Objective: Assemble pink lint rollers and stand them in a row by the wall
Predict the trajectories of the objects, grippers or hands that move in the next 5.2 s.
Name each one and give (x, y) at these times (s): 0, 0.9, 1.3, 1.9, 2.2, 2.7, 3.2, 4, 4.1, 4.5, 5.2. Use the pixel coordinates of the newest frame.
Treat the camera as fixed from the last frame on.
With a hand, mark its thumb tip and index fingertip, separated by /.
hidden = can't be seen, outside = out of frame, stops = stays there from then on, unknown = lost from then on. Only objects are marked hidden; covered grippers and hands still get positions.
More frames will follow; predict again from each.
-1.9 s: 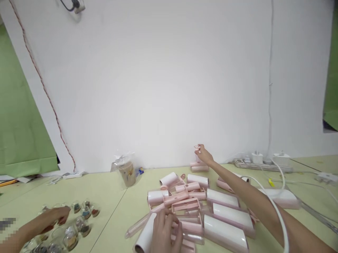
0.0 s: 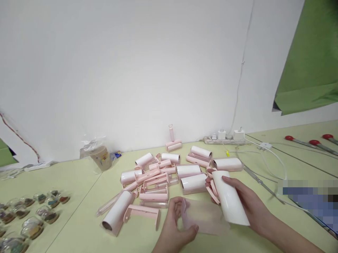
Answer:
white adhesive roll: (230, 198) (218, 221) (211, 238) (189, 213) (192, 214) (196, 223) (167, 219) (134, 204) (138, 202) (149, 204) (185, 210)
translucent roller cover: (205, 216) (186, 215) (195, 209) stops
round pink end cap: (212, 193) (196, 216) (196, 214) hidden hidden hidden hidden hidden hidden hidden hidden
round pink end cap: (215, 188) (203, 211) (204, 208) (207, 205) (213, 225) (211, 243) (170, 250) (133, 229) (137, 229) (150, 223) (194, 237)
pink roller frame: hidden hidden hidden hidden hidden hidden hidden hidden hidden (173, 167) (201, 211)
left hand: (196, 226)/(183, 200) (194, 218)/(189, 201) (193, 217)/(200, 205) (171, 199)/(173, 189) (172, 199)/(176, 203) (175, 201)/(183, 207) (158, 190)/(172, 201) (129, 183)/(135, 185) (134, 184)/(138, 186) (144, 186)/(149, 187) (174, 188)/(174, 184)
right hand: (219, 176)/(211, 172) (208, 194)/(199, 198) (198, 216)/(200, 249) (207, 199)/(201, 192) (216, 221)/(216, 217) (211, 238)/(202, 217) (198, 232)/(183, 219) (140, 180)/(141, 177) (139, 176)/(142, 175) (173, 157)/(168, 162) (186, 188)/(181, 183)

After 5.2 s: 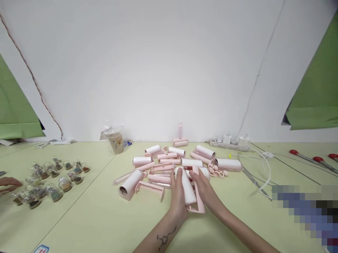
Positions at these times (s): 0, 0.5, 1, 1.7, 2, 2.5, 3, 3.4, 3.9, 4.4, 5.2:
white adhesive roll: (186, 187) (194, 194) (199, 215) (199, 222) (195, 215) (201, 191) (201, 206) (201, 206) (207, 206) stops
translucent roller cover: (194, 191) (194, 191) (194, 191) (194, 191) (194, 191) (194, 191) (202, 214) (202, 212) (207, 209) stops
pink roller frame: (199, 193) (205, 200) (210, 222) (212, 224) (205, 212) (206, 182) (198, 196) (201, 197) (206, 198) stops
clear pink tube handle: (160, 184) (160, 184) (160, 184) (160, 184) (160, 184) (160, 184) (160, 184) (160, 184) (163, 184) (172, 172) (196, 195)
pink heart-loop cap: hidden hidden hidden hidden hidden hidden (218, 169) (217, 171) (230, 170) (228, 175) (214, 189)
pink roller frame: (151, 188) (151, 188) (151, 188) (151, 188) (151, 188) (151, 188) (151, 188) (151, 188) (151, 188) (158, 196) (155, 188)
left hand: (181, 168)/(180, 168) (202, 185)/(187, 170) (203, 235)/(206, 214) (200, 240)/(210, 221) (198, 227)/(211, 208) (195, 196)/(186, 174) (198, 218)/(191, 193) (190, 206)/(182, 178) (157, 180)/(160, 178) (177, 173)/(177, 172) (201, 200)/(200, 193)
right hand: (190, 170)/(186, 167) (196, 175)/(193, 170) (216, 231)/(210, 226) (216, 239)/(215, 236) (208, 226)/(210, 218) (209, 193)/(202, 180) (207, 203)/(195, 196) (215, 172)/(214, 172) (228, 167)/(228, 169) (226, 165)/(220, 173) (210, 194)/(204, 189)

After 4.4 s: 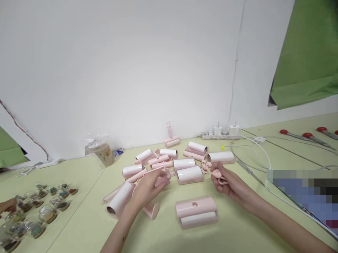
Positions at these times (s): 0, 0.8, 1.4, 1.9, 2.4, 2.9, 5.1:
white adhesive roll: (198, 219) (198, 219) (198, 219) (198, 219) (198, 219) (200, 218) (179, 138)
translucent roller cover: (199, 223) (199, 223) (199, 223) (199, 223) (199, 223) (201, 223) (179, 140)
pink roller frame: (196, 207) (196, 207) (196, 207) (196, 207) (196, 207) (198, 207) (179, 134)
clear pink tube handle: (162, 180) (189, 202) (191, 206) (187, 208) (177, 200) (191, 193) (178, 125)
pink heart-loop cap: (218, 176) (202, 196) (200, 198) (194, 198) (177, 182) (191, 174) (178, 119)
pink roller frame: (149, 209) (143, 202) stops
left hand: (167, 181)/(167, 179) (193, 209)/(193, 199) (196, 209)/(198, 203) (198, 215)/(195, 219) (181, 196)/(182, 193) (197, 228)/(192, 199) unknown
right hand: (216, 163)/(211, 172) (201, 201)/(195, 196) (198, 202)/(195, 203) (198, 204)/(200, 210) (182, 187)/(182, 185) (194, 182)/(195, 178) (177, 135)/(178, 133)

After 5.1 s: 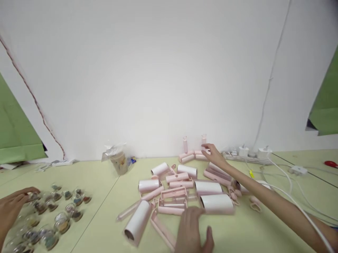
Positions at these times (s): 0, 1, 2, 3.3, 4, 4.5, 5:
white adhesive roll: (217, 202) (231, 230) (238, 220) outside (215, 240) (210, 235) (215, 243)
translucent roller cover: (218, 211) (232, 239) (214, 215) (230, 229) stops
round pink end cap: hidden hidden (222, 202) (232, 219) (208, 208) hidden hidden
round pink end cap: hidden hidden hidden (268, 230) (259, 228) outside outside
right hand: (200, 152)/(199, 150) (228, 208)/(212, 212) (232, 205)/(223, 203) (239, 222)/(226, 206) (254, 226)/(251, 216) (240, 252)/(223, 245) outside

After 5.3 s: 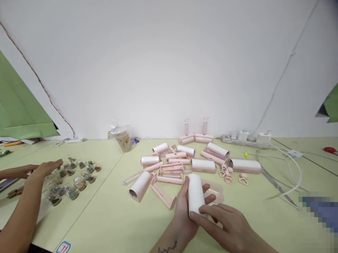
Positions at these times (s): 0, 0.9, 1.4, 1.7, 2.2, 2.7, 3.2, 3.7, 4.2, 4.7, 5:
white adhesive roll: (196, 196) (183, 185) (213, 208) (212, 211) (215, 218) (206, 215) (218, 236) (221, 248) (222, 210) (216, 213) (215, 218)
translucent roller cover: (212, 190) (212, 190) (212, 190) (212, 190) (212, 190) (212, 190) (212, 190) (212, 190) (212, 190) (217, 219) (212, 222)
round pink end cap: (197, 214) (184, 204) (211, 229) (208, 231) (209, 237) hidden hidden hidden hidden hidden hidden
pink roller frame: (163, 194) (239, 216) (232, 224) (230, 225) (230, 232) (221, 230) outside outside (235, 210) (215, 203) (213, 206)
left hand: (185, 177)/(202, 187) (181, 169)/(183, 172) (208, 183)/(214, 191) (206, 184)/(226, 209) (219, 194)/(219, 198) (230, 228)/(224, 209) outside/(221, 236) outside/(226, 246) (222, 211)/(206, 176) (208, 226)/(195, 186) (208, 227)/(199, 190)
right hand: (200, 220)/(192, 217) (232, 210)/(221, 203) (226, 186)/(227, 187) (226, 184)/(224, 190) (228, 189)/(224, 199) (225, 202)/(221, 198) (237, 248)/(237, 248) outside (235, 217)/(223, 200) (227, 209)/(212, 194) (223, 212)/(209, 202)

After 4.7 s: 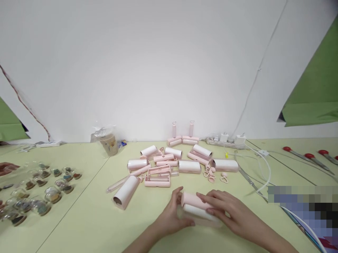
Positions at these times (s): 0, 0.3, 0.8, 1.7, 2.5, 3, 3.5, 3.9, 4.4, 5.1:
white adhesive roll: (201, 213) (199, 218) (201, 219) (201, 218) (201, 217) (200, 222) (212, 236) (217, 245) (214, 243) (213, 239)
translucent roller cover: (201, 219) (199, 223) (200, 224) (200, 222) (200, 220) (203, 228) (212, 241) (217, 250) (214, 248) (213, 243)
pink roller frame: (200, 202) (198, 206) (201, 209) (201, 209) (199, 210) (205, 222) (218, 228) (219, 234) stops
clear pink tube handle: (173, 174) (173, 174) (169, 172) (200, 197) hidden hidden hidden (216, 221) (215, 213) (213, 212)
pink heart-loop cap: (210, 176) (210, 176) (210, 176) (210, 176) (210, 176) (210, 176) (210, 176) (211, 174) (214, 173) (218, 200)
left hand: (194, 226)/(182, 187) (193, 228)/(185, 191) (193, 229)/(189, 200) (191, 225)/(190, 200) (191, 223)/(189, 200) outside/(197, 229) outside/(198, 213) (209, 234)/(208, 227) (226, 225)/(229, 196) (224, 228)/(221, 223)
right hand: (210, 208)/(197, 195) (207, 211)/(194, 202) (171, 174)/(168, 174) (201, 190)/(200, 190) unknown

